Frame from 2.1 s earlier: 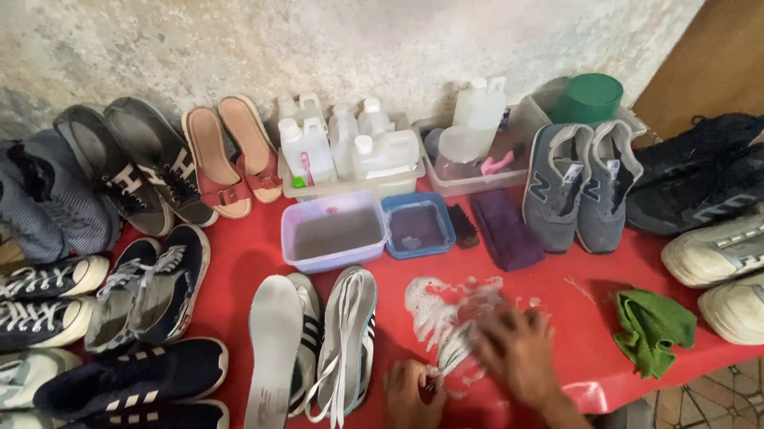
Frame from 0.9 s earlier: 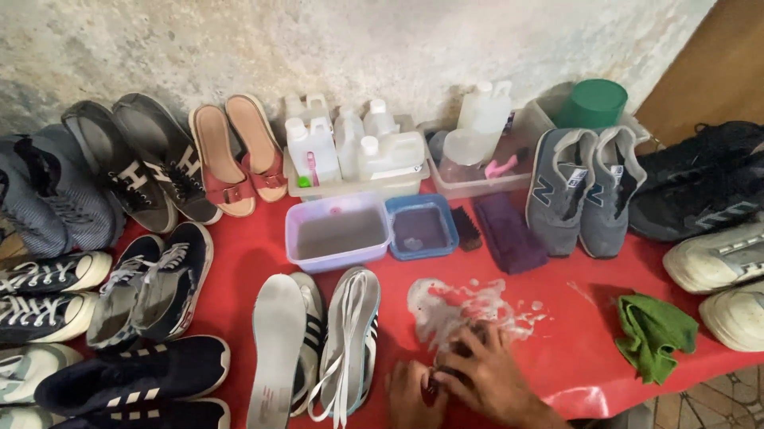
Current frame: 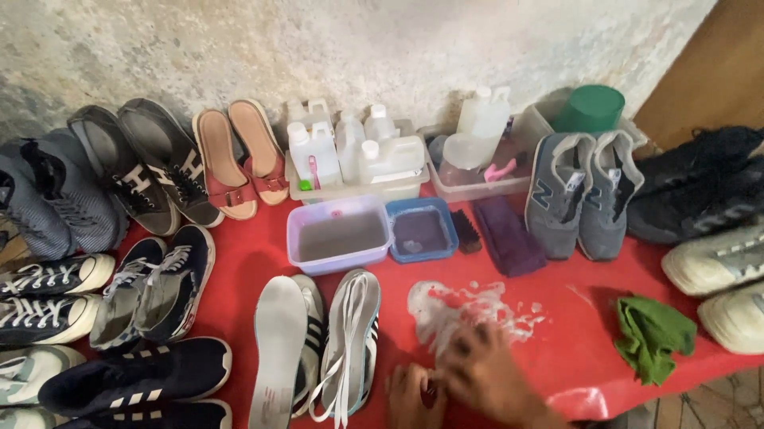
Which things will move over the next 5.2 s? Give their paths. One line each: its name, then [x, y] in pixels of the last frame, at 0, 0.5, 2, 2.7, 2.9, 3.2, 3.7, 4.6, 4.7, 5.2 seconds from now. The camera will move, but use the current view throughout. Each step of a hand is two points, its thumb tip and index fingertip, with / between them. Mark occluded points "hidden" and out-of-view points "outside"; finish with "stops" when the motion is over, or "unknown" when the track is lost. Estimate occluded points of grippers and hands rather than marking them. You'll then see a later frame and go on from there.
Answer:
white shoelaces: [434, 372] hidden [454, 349] [449, 354] [450, 355] [443, 365] [448, 358] [449, 357] [431, 376] [455, 350]
dark scrubbing brush: [466, 346] [461, 349] [494, 320] [485, 321] [484, 324] [469, 337] [477, 320] [480, 325] [464, 349] [500, 328]
right hand: [442, 375]/[445, 365] [437, 379]/[443, 370] [468, 330]/[473, 320] [456, 335]/[455, 322] [456, 343]/[449, 329] [453, 362]/[444, 344] [443, 340]/[447, 328] [449, 339]/[452, 324] [431, 377]/[439, 364] [471, 339]/[475, 323]

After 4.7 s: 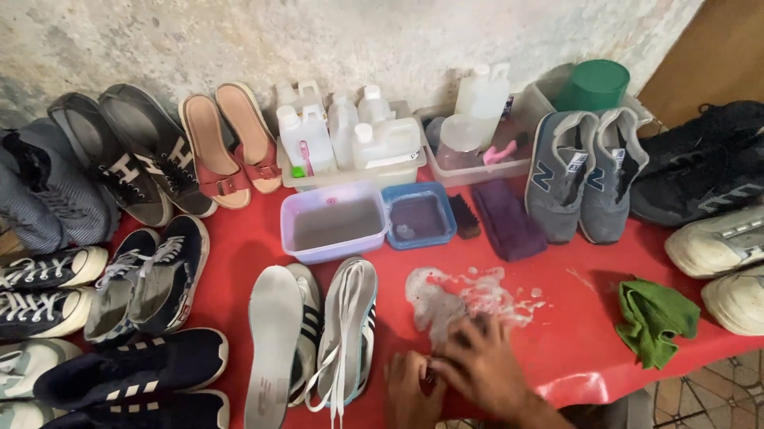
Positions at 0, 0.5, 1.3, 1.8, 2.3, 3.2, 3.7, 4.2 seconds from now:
white shoelaces: [431, 362] [454, 336] [448, 341] [451, 333] [451, 337] [436, 356] [456, 332] [455, 329]
dark scrubbing brush: [463, 336] [501, 314] [490, 333] [491, 321] [489, 306] [468, 327] [559, 295] [576, 301]
green cloth: [655, 319] [655, 319] [655, 319] [655, 319] [655, 319] [655, 319] [655, 319] [668, 303]
left hand: [440, 371]/[421, 378] [437, 370]/[429, 376] [439, 370]/[429, 379] [438, 372]/[425, 382] [437, 370]/[426, 382] [439, 368]/[424, 377] [435, 371]/[427, 376] [435, 366]/[430, 362]
right hand: [430, 364]/[438, 351] [471, 325]/[475, 309] [459, 351]/[457, 338] [460, 337]/[459, 316] [455, 324]/[458, 310] [439, 352]/[439, 338] [528, 306]/[540, 290] [614, 301]/[664, 296]

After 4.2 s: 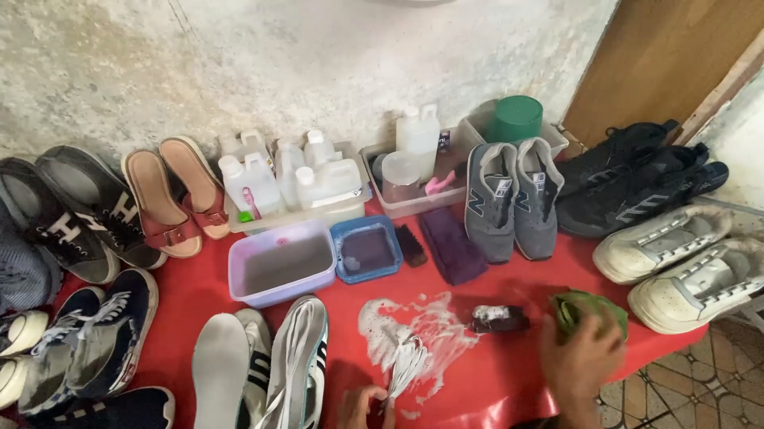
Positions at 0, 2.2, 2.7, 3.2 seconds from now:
white shoelaces: [407, 360] [351, 349] [382, 409] [393, 408]
green cloth: [587, 315] hidden hidden [475, 310]
left hand: [390, 400]/[384, 398] [326, 311]/[327, 259] [370, 334]/[408, 281] [397, 340]/[412, 328]

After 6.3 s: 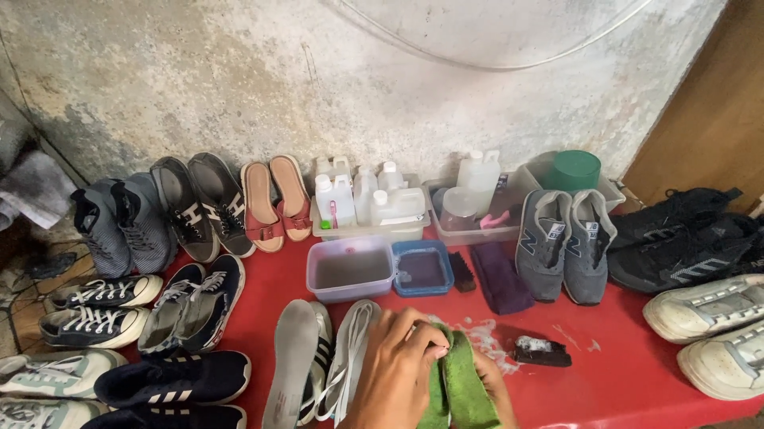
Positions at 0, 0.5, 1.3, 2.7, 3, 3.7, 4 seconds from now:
white shoelaces: [439, 369] [434, 344] hidden [445, 358] hidden hidden hidden
green cloth: [461, 381] [444, 384] [451, 386] [454, 394] [451, 394] [463, 393] [464, 398]
left hand: [434, 348]/[437, 350] [428, 342]/[433, 347] [446, 359]/[438, 355] [444, 363]/[449, 348] [433, 363]/[427, 362] [441, 358]/[432, 374] [448, 364]/[435, 368]
right hand: [451, 363]/[436, 364] [439, 354]/[422, 347] [451, 354]/[430, 351] [442, 378]/[445, 387] [440, 371]/[437, 383] [454, 354]/[445, 375] [459, 363]/[448, 378]

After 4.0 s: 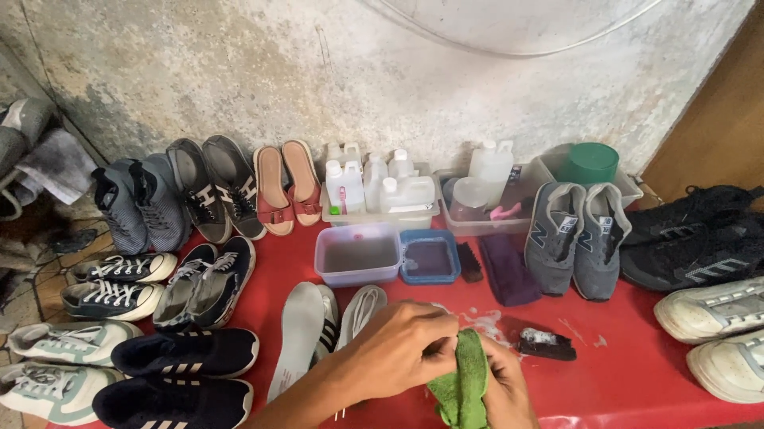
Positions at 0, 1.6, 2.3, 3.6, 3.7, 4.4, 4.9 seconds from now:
white shoelaces: hidden [447, 328] [454, 214] [465, 256] [460, 252] [445, 270] [439, 267]
green cloth: [463, 381] hidden [458, 304] [448, 322] [447, 322] [446, 326] [437, 326]
left hand: [448, 346]/[434, 349] [469, 270]/[453, 279] [460, 223]/[454, 236] [462, 254]/[452, 250] [454, 249]/[448, 247] [453, 258]/[454, 247] [456, 271]/[456, 271]

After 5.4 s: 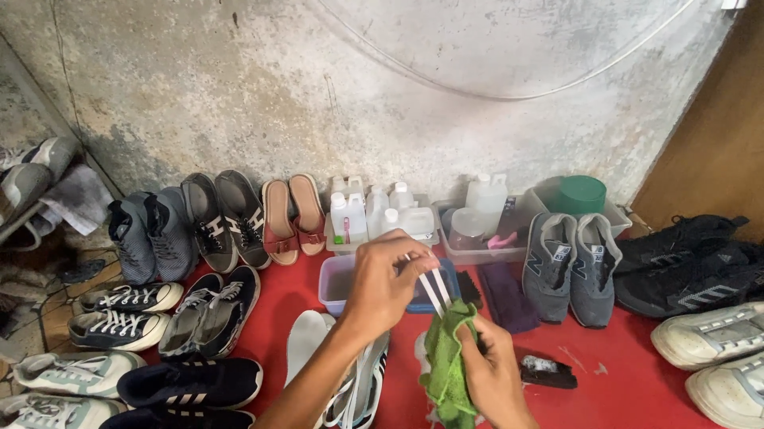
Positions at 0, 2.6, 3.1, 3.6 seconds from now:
white shoelaces: [436, 292] [389, 213] [407, 201] [471, 275]
left hand: [438, 261]/[438, 266] [333, 26]/[367, 53] [436, 79]/[455, 119] [485, 190]/[499, 210]

